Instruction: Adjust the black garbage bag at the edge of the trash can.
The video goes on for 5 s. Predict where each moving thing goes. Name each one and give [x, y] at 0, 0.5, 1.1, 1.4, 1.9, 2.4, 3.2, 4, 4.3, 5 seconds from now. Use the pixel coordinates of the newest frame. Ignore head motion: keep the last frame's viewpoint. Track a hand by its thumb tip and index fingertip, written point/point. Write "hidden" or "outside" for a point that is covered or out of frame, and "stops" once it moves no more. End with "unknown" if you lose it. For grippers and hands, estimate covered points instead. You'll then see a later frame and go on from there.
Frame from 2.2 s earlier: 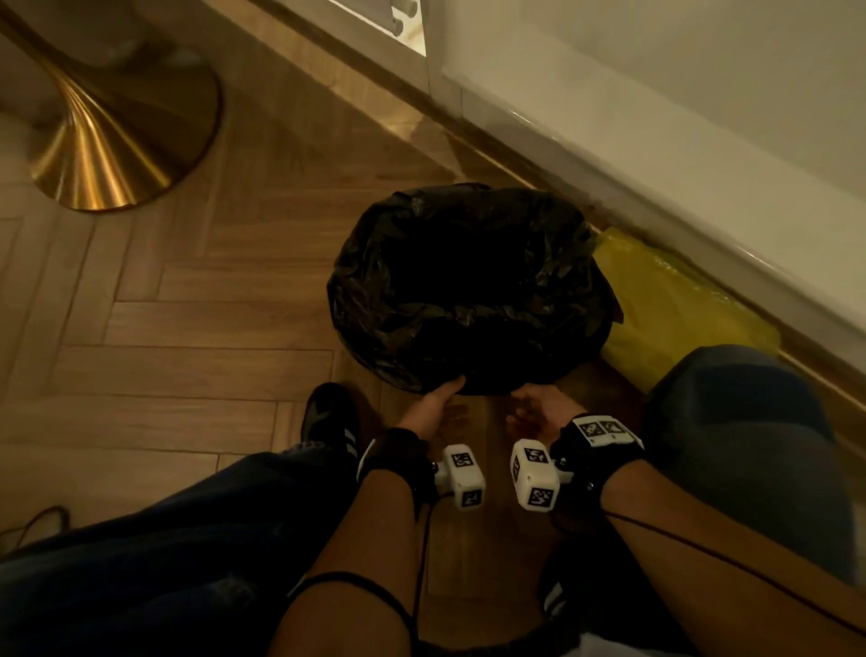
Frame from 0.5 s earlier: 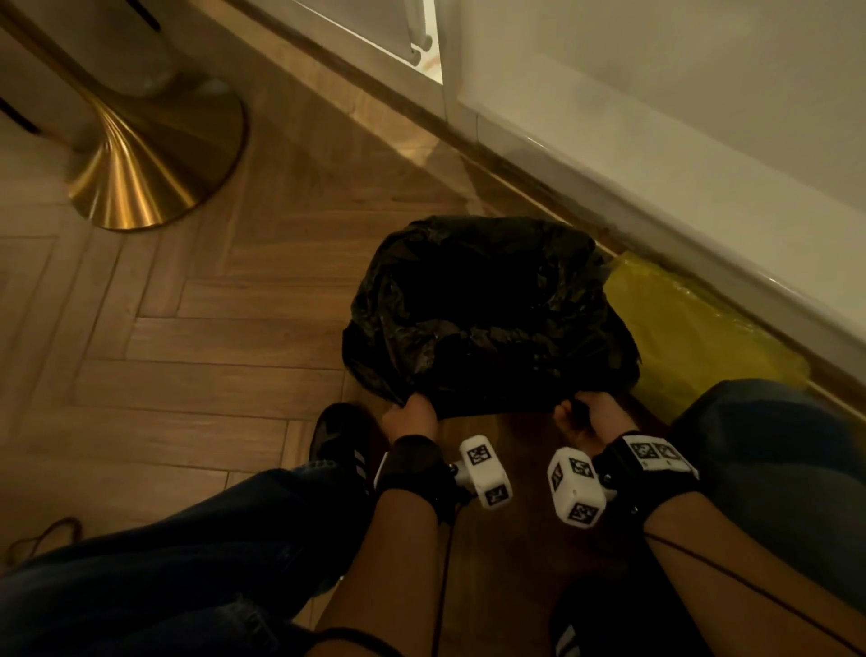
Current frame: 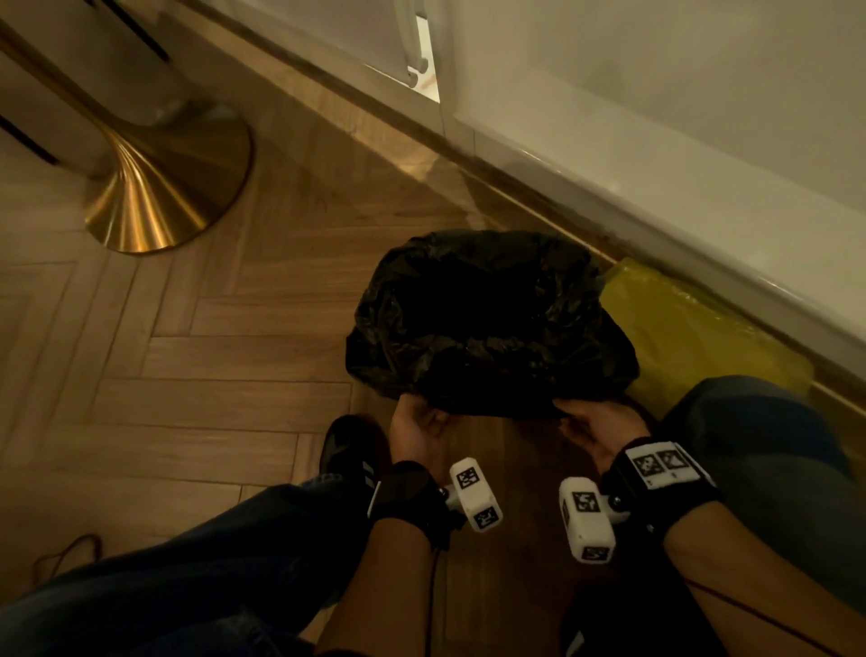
left hand: [426, 393]/[437, 389] [446, 377]/[441, 393] [430, 369]/[436, 374] [427, 391]/[417, 390] [400, 365]/[391, 371] [378, 364]/[364, 350] [337, 337]/[374, 344] [374, 333]/[334, 310] [370, 319]/[385, 311] [380, 306]/[387, 308]
right hand: [554, 402]/[564, 389] [560, 387]/[554, 391] [550, 369]/[553, 368] [569, 386]/[564, 375] [666, 341]/[603, 335] [595, 338]/[576, 336] [613, 311]/[585, 309] [605, 328]/[622, 288] [617, 285]/[594, 291] [601, 314]/[591, 304]

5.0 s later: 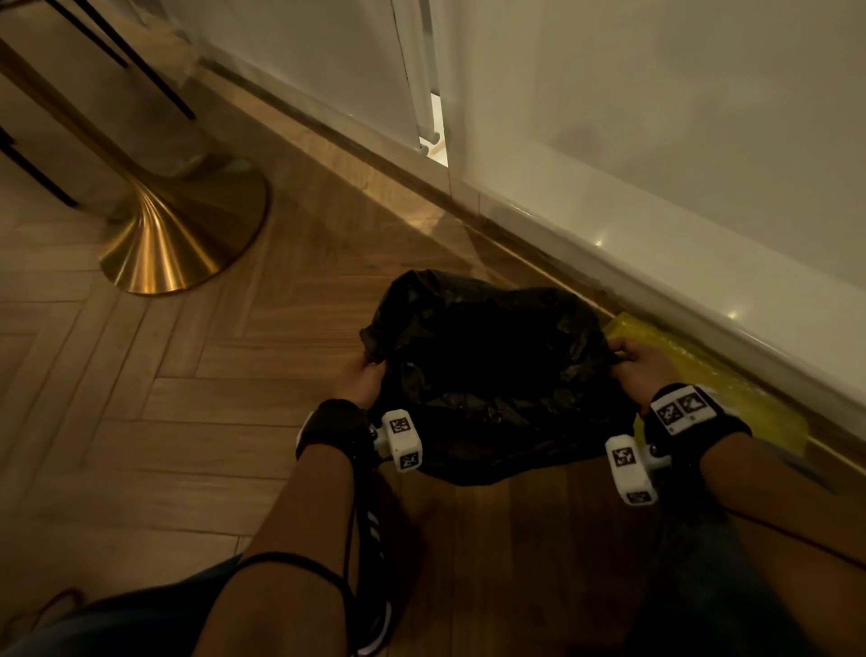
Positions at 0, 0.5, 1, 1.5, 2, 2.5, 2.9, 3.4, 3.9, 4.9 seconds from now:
left hand: [393, 357]/[399, 359] [392, 350]/[399, 356] [390, 342]/[391, 342] [390, 321]/[396, 325] [400, 319]/[396, 331] [390, 326]/[383, 323] [407, 303]/[403, 316] [410, 318]/[410, 325] [400, 293]/[407, 314] [403, 306]/[397, 310]
right hand: [606, 370]/[596, 359] [614, 323]/[598, 342] [601, 340]/[600, 340] [582, 310]/[581, 324] [594, 323]/[594, 321] [590, 317]/[583, 320] [559, 302]/[568, 307] [582, 321]/[576, 326] [581, 273]/[564, 298] [575, 304]/[590, 310]

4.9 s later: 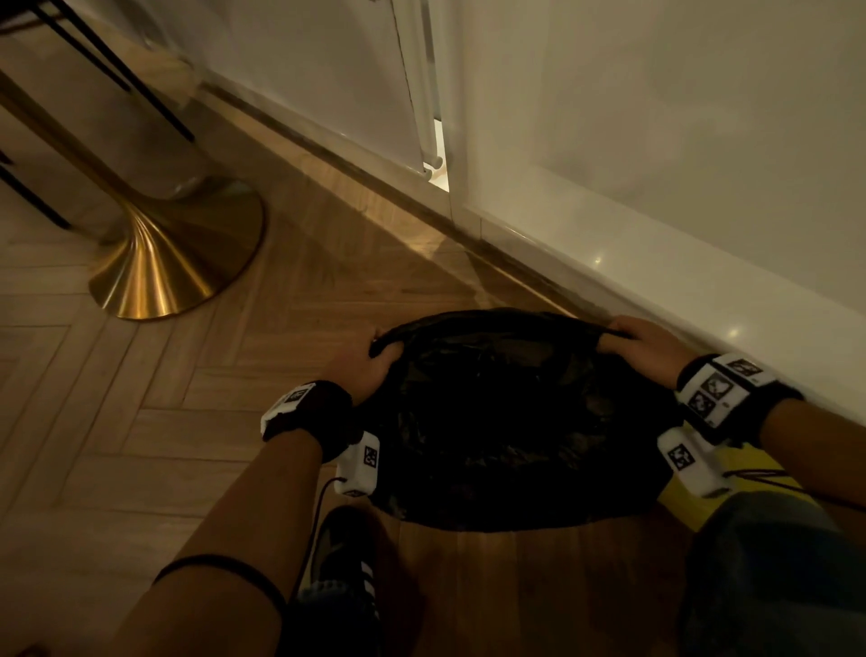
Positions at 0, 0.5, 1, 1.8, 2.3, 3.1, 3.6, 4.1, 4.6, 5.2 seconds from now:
trash can lined with black garbage bag: [511, 419] [509, 417] [509, 418] [508, 415] [514, 428] [510, 431] [504, 432] [516, 437] [510, 448] [515, 434]
left hand: [403, 341]/[396, 344] [401, 344]/[398, 345] [400, 348]/[398, 347] [396, 338]/[393, 332] [400, 344]/[401, 369] [391, 348]/[405, 356] [366, 347]/[384, 353] [388, 389]/[379, 387] [386, 425]/[381, 402] [377, 431]/[390, 427]
right hand: [588, 342]/[603, 347] [573, 335]/[587, 341] [572, 333]/[568, 336] [588, 333]/[589, 331] [575, 332]/[579, 349] [583, 323]/[579, 347] [620, 338]/[611, 357] [624, 390]/[634, 381] [616, 459]/[620, 464] [623, 475]/[613, 465]

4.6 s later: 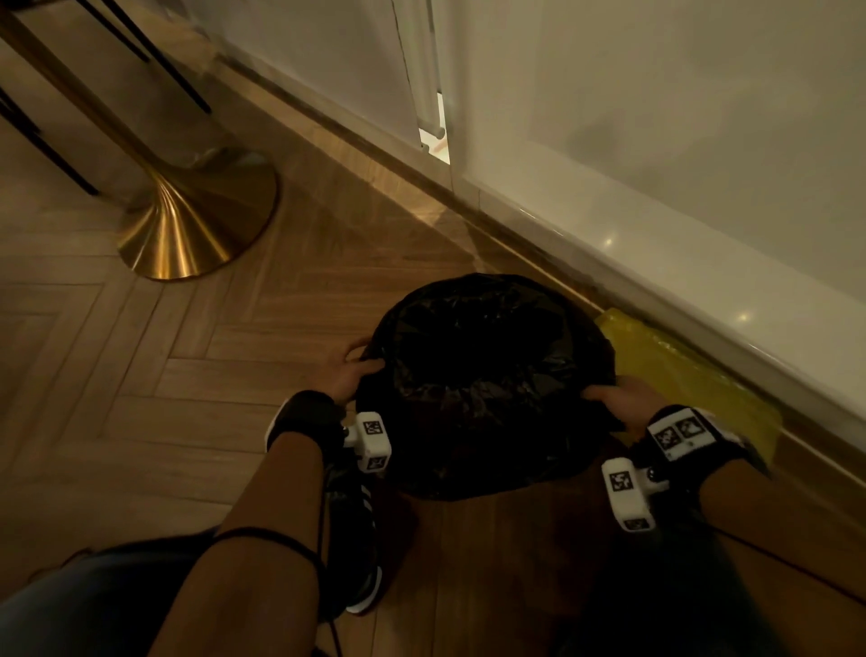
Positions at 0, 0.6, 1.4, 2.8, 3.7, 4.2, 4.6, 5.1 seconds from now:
trash can lined with black garbage bag: [487, 385] [490, 371] [495, 363] [495, 356] [500, 350] stops
left hand: [382, 363]/[379, 345] [374, 367]/[386, 366] [403, 385]/[393, 392] [422, 398]/[415, 398] [437, 406]/[447, 414] [475, 418]/[459, 405] [457, 410]/[452, 407] [427, 395]/[387, 378]
right hand: [577, 395]/[582, 402] [578, 404]/[570, 395] [554, 417]/[545, 401] [541, 415]/[529, 417] [491, 420]/[495, 402] [497, 426]/[493, 423] [497, 411]/[501, 421] [563, 358]/[564, 366]

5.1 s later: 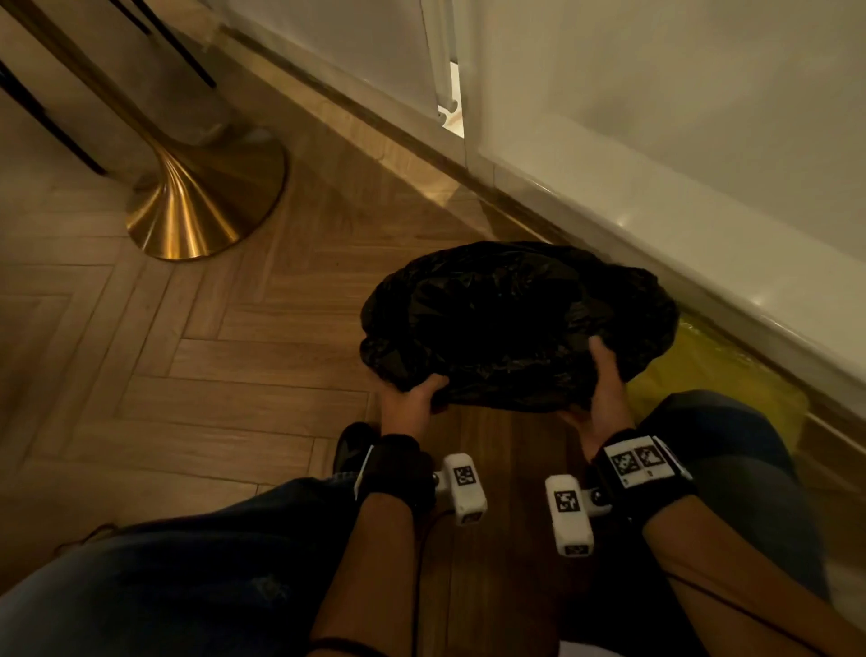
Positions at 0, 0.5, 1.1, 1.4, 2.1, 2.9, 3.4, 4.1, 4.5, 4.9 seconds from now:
trash can lined with black garbage bag: [516, 325] [500, 322] [502, 324] [501, 322] [505, 311] [506, 310] [509, 314] [507, 331] stops
left hand: [445, 375]/[402, 358] [403, 373]/[380, 346] [383, 320]/[380, 321] [389, 356]/[381, 339] [404, 350]/[402, 342] [424, 371]/[421, 369] [356, 286]/[357, 277] [398, 257]/[399, 249] [467, 351]/[425, 297] [429, 336]/[428, 330]
right hand: [587, 337]/[585, 346] [609, 335]/[622, 299] [608, 335]/[608, 317] [606, 328]/[612, 316] [603, 332]/[611, 330] [577, 370]/[605, 346] [606, 290]/[612, 242] [568, 241]/[574, 230] [549, 407]/[569, 284] [558, 382]/[556, 288]

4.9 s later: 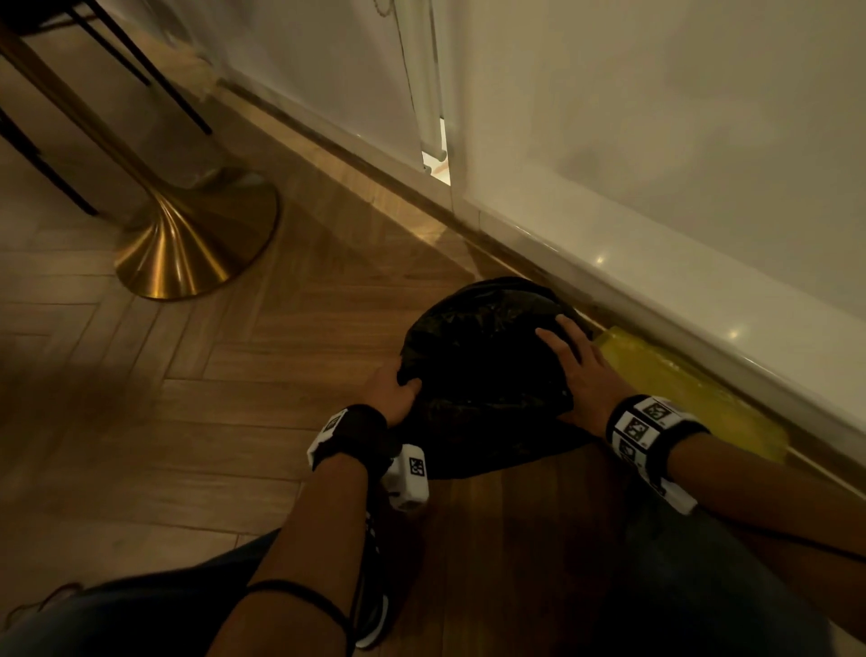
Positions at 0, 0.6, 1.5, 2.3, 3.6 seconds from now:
trash can lined with black garbage bag: [492, 377] [499, 380] [493, 378] [426, 314] [283, 175]
left hand: [418, 377]/[418, 370] [483, 348]/[479, 363] [479, 331]/[468, 349] [348, 292]/[338, 297] [212, 154]/[230, 154]
right hand: [546, 422]/[541, 330] [543, 368]/[571, 319] [554, 356]/[577, 344] [488, 311]/[506, 303] [324, 195]/[337, 204]

